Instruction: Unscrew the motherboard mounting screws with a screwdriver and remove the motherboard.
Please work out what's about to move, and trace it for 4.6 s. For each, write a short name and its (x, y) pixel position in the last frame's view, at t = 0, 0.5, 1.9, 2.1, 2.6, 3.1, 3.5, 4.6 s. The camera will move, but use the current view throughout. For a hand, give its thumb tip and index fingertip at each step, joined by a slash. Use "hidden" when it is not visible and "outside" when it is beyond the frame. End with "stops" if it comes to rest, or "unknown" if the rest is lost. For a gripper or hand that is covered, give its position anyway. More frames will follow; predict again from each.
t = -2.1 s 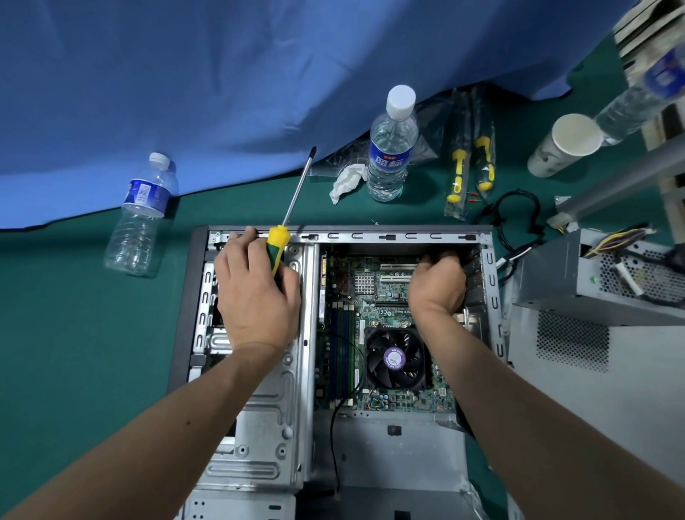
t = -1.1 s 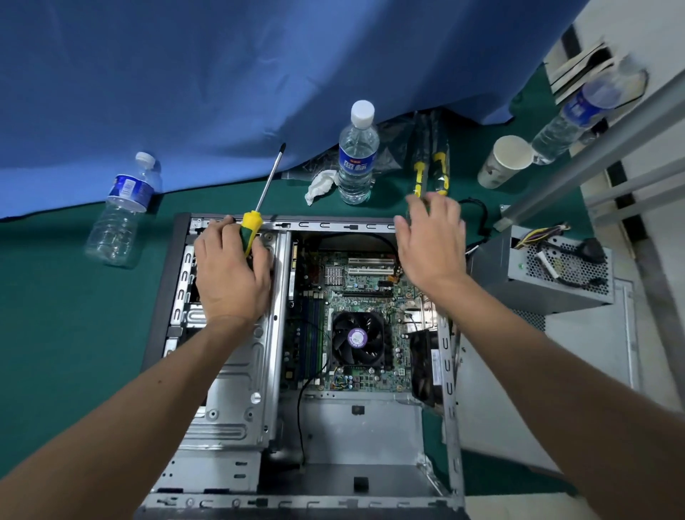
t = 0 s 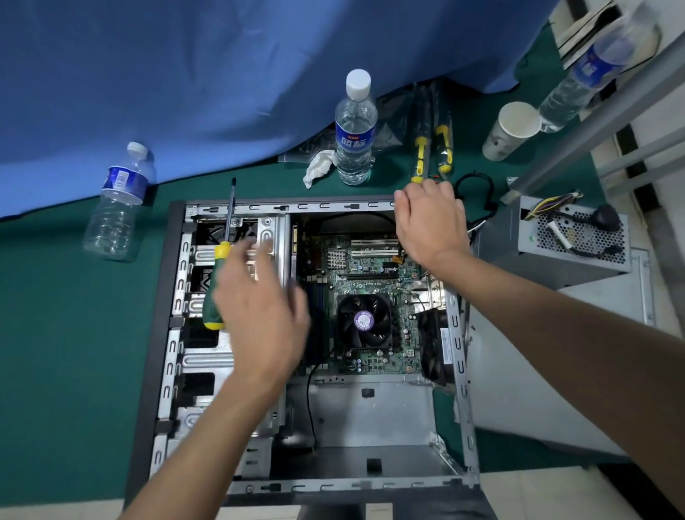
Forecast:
left hand: (302, 282)/(283, 249) (342, 246)/(313, 236) (321, 242)/(330, 254) (323, 243)/(328, 254) (317, 236)/(299, 242) (321, 241)/(305, 245) (318, 234)/(294, 237) (322, 246)/(327, 259)

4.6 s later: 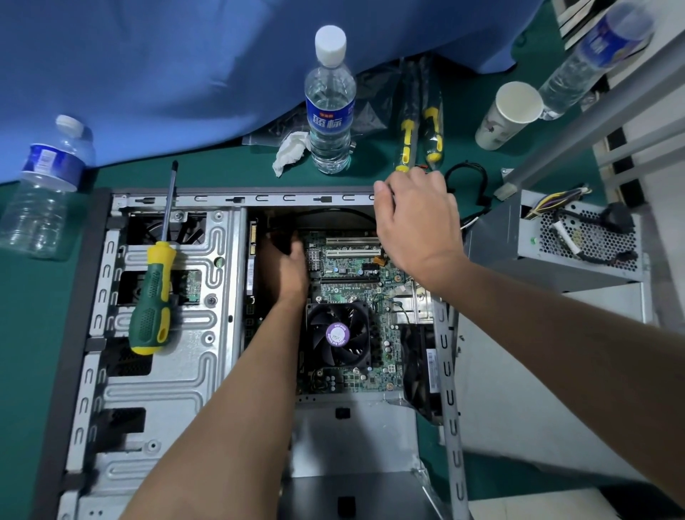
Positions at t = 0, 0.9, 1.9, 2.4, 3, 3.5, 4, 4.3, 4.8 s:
left hand: (292, 244)/(298, 259) (287, 230)/(265, 236) (294, 236)/(279, 242) (305, 229)/(299, 242) (305, 235)/(294, 246) (299, 275)/(280, 265) (323, 328)/(324, 300) (219, 262)/(203, 215) (224, 272)/(202, 237)
right hand: (384, 181)/(386, 196) (383, 181)/(387, 197) (383, 180)/(387, 197) (383, 181)/(387, 197) (384, 182)/(388, 197) (384, 180)/(388, 197) (384, 178)/(387, 194) (383, 178)/(387, 195) (381, 211)/(372, 190)

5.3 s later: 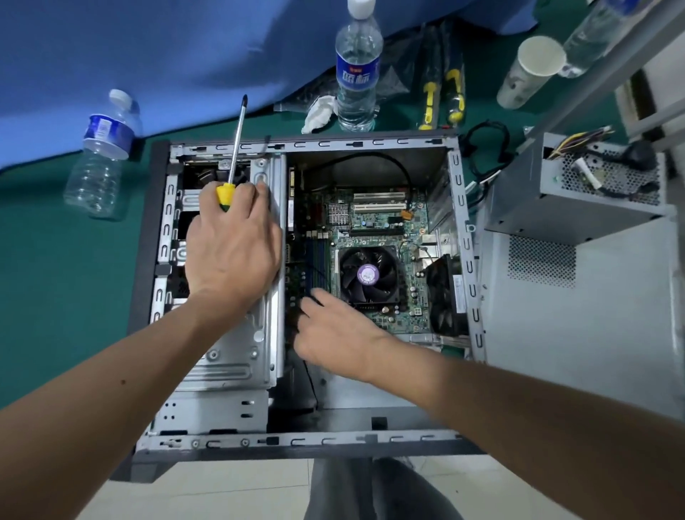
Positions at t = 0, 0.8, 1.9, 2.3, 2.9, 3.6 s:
green and yellow screwdriver: (226, 194) (225, 191) (223, 189) (222, 187) (225, 189) (231, 177)
long black cable: (310, 322) (304, 325) (296, 318) (295, 316) (369, 288) (396, 256)
left hand: (268, 214)/(250, 186) (270, 211)/(251, 191) (270, 210)/(251, 194) (271, 209)/(251, 195) (271, 211)/(251, 198) (246, 213)/(250, 193)
right hand: (315, 333)/(311, 342) (307, 334)/(317, 323) (320, 331)/(308, 335) (316, 335)/(301, 339) (382, 285)/(382, 274) (383, 250)/(411, 263)

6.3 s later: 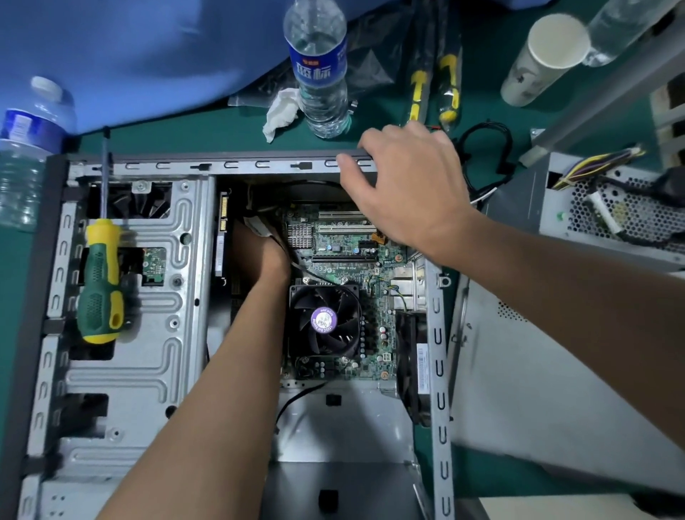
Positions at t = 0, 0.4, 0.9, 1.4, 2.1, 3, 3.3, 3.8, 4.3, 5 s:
green and yellow screwdriver: (103, 234) (103, 234) (103, 234) (103, 234) (103, 234) (103, 234) (103, 234) (103, 234) (103, 234) (98, 215)
long black cable: (332, 381) (332, 381) (332, 381) (332, 381) (356, 395) (393, 385) (399, 407) (406, 399) (383, 398) (385, 401)
left hand: (246, 219)/(235, 219) (240, 215)/(225, 220) (245, 215)/(228, 220) (247, 218)/(228, 215) (301, 249)/(291, 256) (307, 434)/(322, 426) (291, 437)/(297, 407) (315, 454)/(332, 417) (300, 389)/(303, 385) (106, 240)/(99, 199)

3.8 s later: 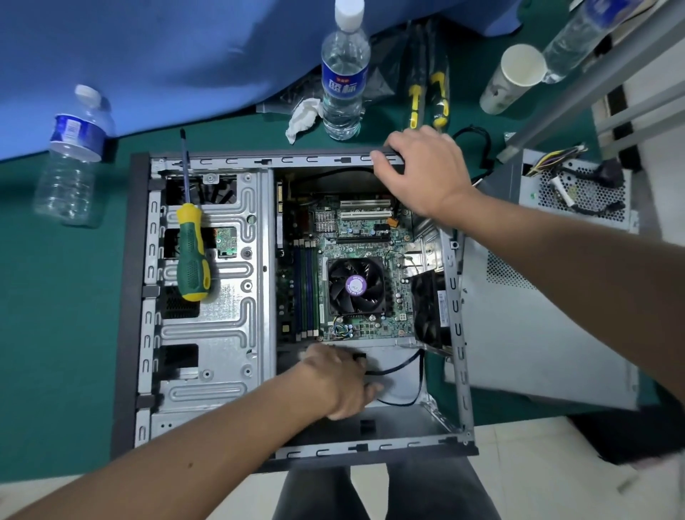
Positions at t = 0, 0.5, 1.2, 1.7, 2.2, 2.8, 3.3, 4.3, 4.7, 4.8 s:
green and yellow screwdriver: (189, 215) (189, 215) (186, 199) (308, 203) (417, 208) (452, 197) (424, 187) (412, 178) (408, 185) (407, 185)
long black cable: (417, 353) (403, 348) stops
black cable with orange connector: (358, 169) (358, 169) (358, 169) (358, 169) (358, 169) (379, 196) (351, 195) (360, 199) stops
left hand: (353, 394)/(361, 368) (344, 337)/(343, 337) (193, 219)/(185, 187) (311, 189)/(283, 164) (324, 178)/(331, 195) (369, 209)/(383, 203) (336, 235)/(341, 217) (272, 211)/(251, 168) (269, 227)/(247, 190) (269, 227)/(247, 191)
right hand: (375, 149)/(389, 156) (374, 149)/(387, 156) (377, 150)/(390, 161) (353, 192)/(352, 165) (450, 237)/(441, 210) (456, 190)/(448, 177) (436, 181)/(428, 171) (393, 167)/(418, 158) (422, 167)/(390, 165) (413, 170)/(396, 164)

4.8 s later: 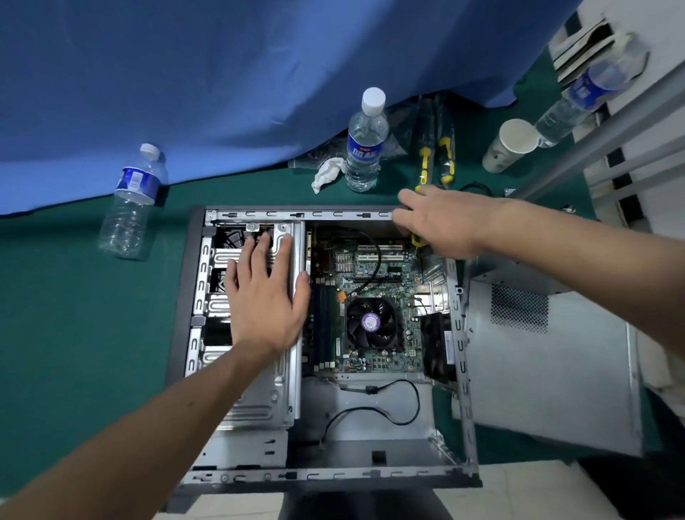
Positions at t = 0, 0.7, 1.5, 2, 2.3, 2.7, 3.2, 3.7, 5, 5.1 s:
right hand: (423, 227)/(409, 220) (439, 241)/(422, 239) (432, 234)/(413, 230) (427, 248)/(416, 223) (427, 228)/(420, 215) (422, 231)/(419, 213) (429, 243)/(416, 226) (416, 249)/(412, 221) (415, 231)/(423, 211) (418, 225)/(417, 211)

